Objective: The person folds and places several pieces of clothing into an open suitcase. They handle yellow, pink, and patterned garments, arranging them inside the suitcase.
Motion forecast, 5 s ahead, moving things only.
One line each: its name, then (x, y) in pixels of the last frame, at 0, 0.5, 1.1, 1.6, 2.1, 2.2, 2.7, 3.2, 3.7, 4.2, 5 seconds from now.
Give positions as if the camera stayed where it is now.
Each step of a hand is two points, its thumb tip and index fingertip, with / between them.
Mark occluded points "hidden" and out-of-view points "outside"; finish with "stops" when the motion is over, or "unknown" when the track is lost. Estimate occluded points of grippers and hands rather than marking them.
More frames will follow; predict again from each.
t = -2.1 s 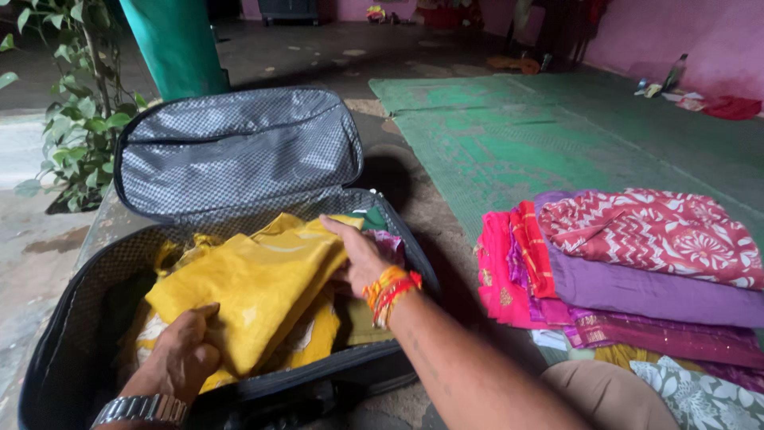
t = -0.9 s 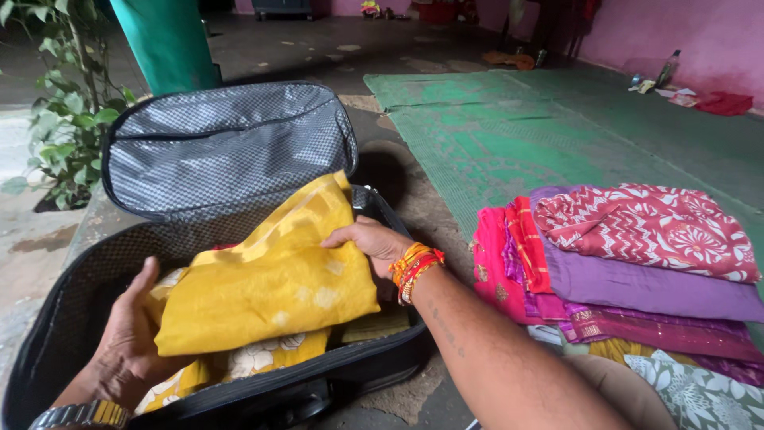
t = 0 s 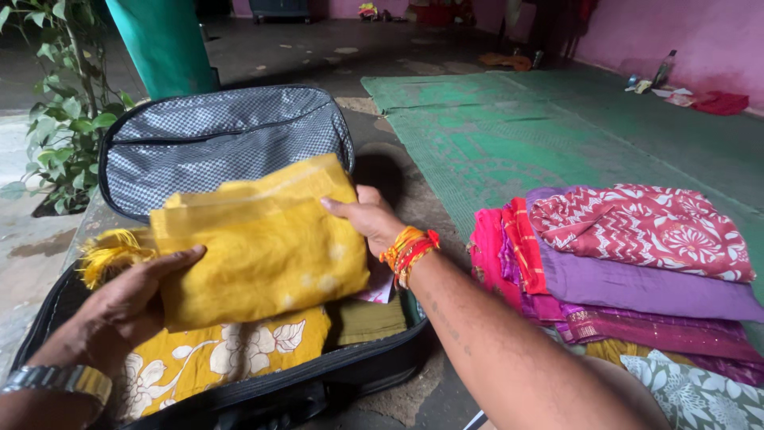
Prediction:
yellow cloth with tassels: (260, 248) (277, 288) (274, 273) (268, 244) (281, 282) (289, 288) (279, 279) (284, 265) (261, 241) (245, 190) (270, 274)
left hand: (199, 248)/(213, 249) (218, 342)/(217, 300) (244, 297)/(263, 299) (123, 257)/(214, 269) (207, 259)/(227, 270) (237, 272)/(254, 279) (223, 256)/(225, 280) (211, 237)/(216, 217) (215, 224)/(207, 180) (195, 197)/(184, 174) (233, 347)/(244, 264)
right hand: (324, 201)/(320, 197) (317, 217)/(308, 221) (305, 246)/(302, 238) (308, 192)/(297, 186) (318, 223)/(305, 219) (315, 224)/(304, 220) (312, 229)/(314, 209) (314, 218)/(307, 184) (308, 218)/(299, 170) (322, 179)/(302, 154) (352, 290)/(308, 256)

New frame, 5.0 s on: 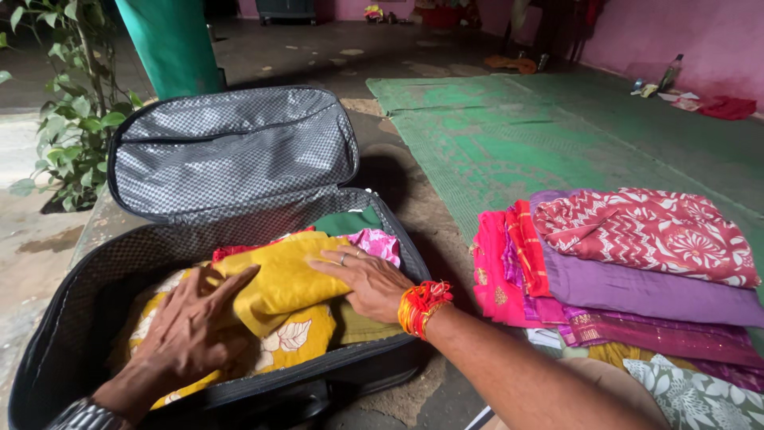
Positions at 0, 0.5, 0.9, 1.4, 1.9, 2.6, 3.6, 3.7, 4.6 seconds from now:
yellow cloth with tassels: (277, 277) (282, 269) (288, 268) (278, 250) (290, 251) (295, 274) (302, 284) (302, 287) (306, 279)
left hand: (239, 349)/(251, 267) (242, 305)/(271, 266) (239, 277)/(243, 260) (221, 251)/(221, 242) (218, 235)/(235, 240) (232, 278)/(237, 284) (248, 327)/(260, 312) (246, 306)/(247, 303) (279, 281)/(251, 310)
right hand: (358, 294)/(314, 259) (358, 291)/(311, 258) (355, 278)/(325, 254) (349, 239)/(344, 227) (356, 217)/(344, 221) (355, 234)/(344, 238) (344, 275)/(339, 255) (343, 277)/(338, 257) (344, 265)/(332, 247)

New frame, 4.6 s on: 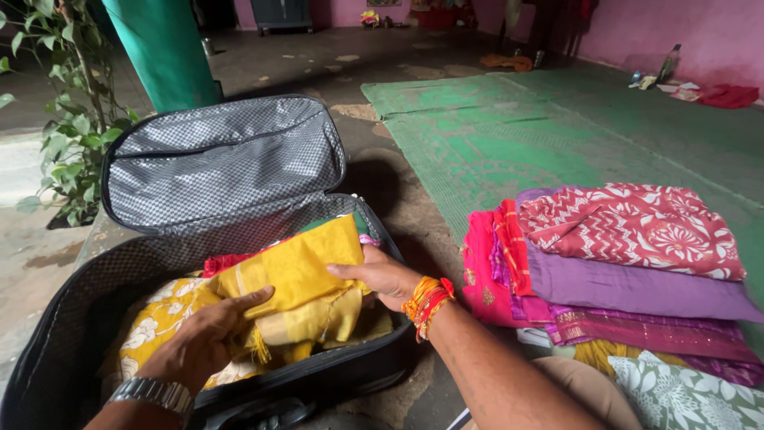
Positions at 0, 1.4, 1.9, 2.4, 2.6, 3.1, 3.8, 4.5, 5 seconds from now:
yellow cloth with tassels: (294, 284) (308, 270) (326, 255) (362, 245) (376, 238) (406, 228) (465, 205) (525, 219) (558, 233)
left hand: (267, 287)/(239, 316) (270, 290)/(288, 290) (282, 264)/(294, 274) (317, 279)/(330, 253) (336, 243)/(326, 257) (353, 233)/(362, 245) (412, 205)/(418, 215) (479, 215)/(478, 221) (511, 226)/(508, 230)
right hand: (330, 269)/(319, 252) (357, 253)/(353, 243) (376, 241)/(371, 232) (414, 232)/(407, 222) (428, 228)/(420, 217) (461, 219)/(451, 209) (529, 202)/(517, 193) (592, 223)/(578, 211) (634, 238)/(617, 227)

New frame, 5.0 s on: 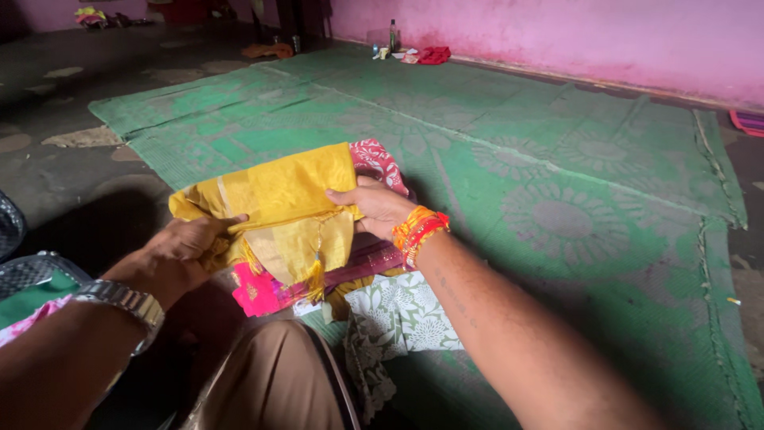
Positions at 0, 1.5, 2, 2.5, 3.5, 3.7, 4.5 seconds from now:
yellow cloth with tassels: (277, 210) (369, 242) (378, 253) (380, 256) (393, 270) (393, 269) (407, 286)
left hand: (236, 218)/(235, 223) (338, 260)/(343, 254) (340, 263)/(351, 264) (350, 250)/(351, 261) (356, 274)/(363, 282) (350, 271)/(359, 280) (360, 287)/(378, 302)
right hand: (329, 194)/(322, 188) (411, 222)/(406, 216) (414, 231)/(408, 225) (418, 232)/(413, 227) (427, 251)/(429, 247) (428, 248)/(425, 245) (437, 255)/(448, 260)

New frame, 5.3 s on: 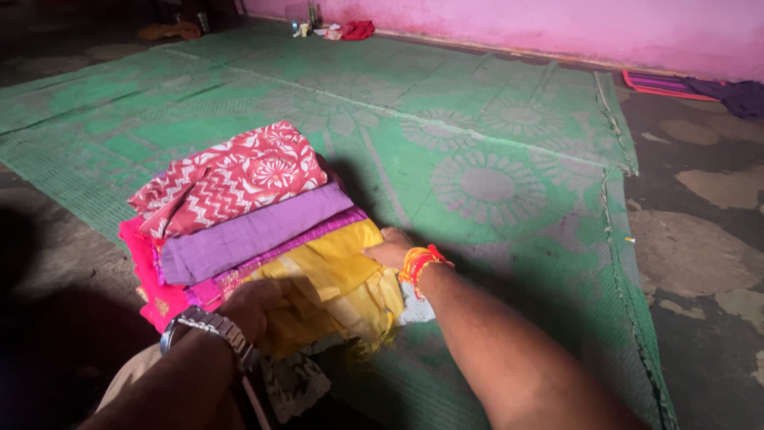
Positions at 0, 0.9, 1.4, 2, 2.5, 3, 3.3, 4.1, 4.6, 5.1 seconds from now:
yellow cloth with tassels: (328, 284) (331, 282) (330, 288) (324, 292) (325, 288) (320, 292) (322, 295) (286, 321) stops
left hand: (287, 299)/(301, 304) (286, 267)/(281, 262) (295, 272)/(300, 236) (309, 304)/(304, 266) (308, 302)/(304, 266) (308, 304)/(303, 266) (295, 279)/(295, 245) (238, 277)/(210, 224) (164, 293)/(135, 239) (71, 314)/(38, 260)
right hand: (363, 251)/(377, 242) (353, 252)/(356, 221) (332, 281)/(334, 232) (322, 282)/(330, 234) (319, 283)/(330, 234) (318, 282)/(329, 235) (321, 281)/(320, 231) (258, 260)/(266, 205) (192, 265)/(200, 205) (124, 276)/(124, 210)

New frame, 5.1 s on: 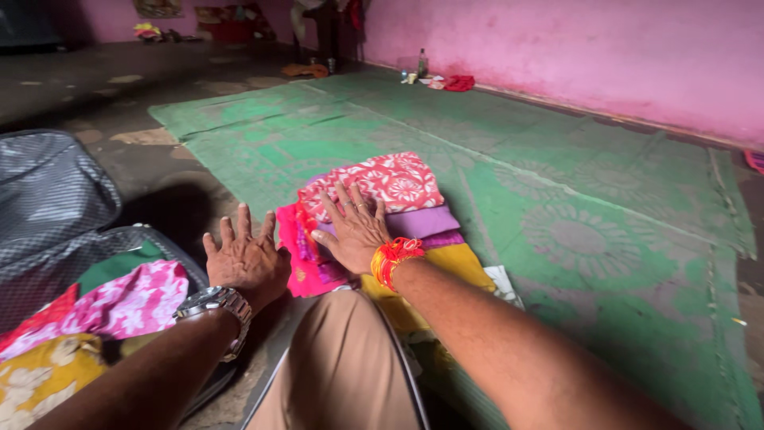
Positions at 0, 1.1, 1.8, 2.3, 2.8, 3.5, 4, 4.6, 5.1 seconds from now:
left hand: (282, 251)/(269, 211) (166, 270)/(141, 229) (107, 301)/(73, 256) (60, 320)/(18, 275) (31, 345)/outside (4, 393)/outside outside outside outside
right hand: (315, 234)/(322, 189) (203, 248)/(221, 197) (150, 265)/(170, 208) (102, 287)/(125, 227) (72, 304)/(99, 241) (37, 347)/(66, 282) (16, 370)/(43, 298) outside/(22, 318) outside/(10, 333)

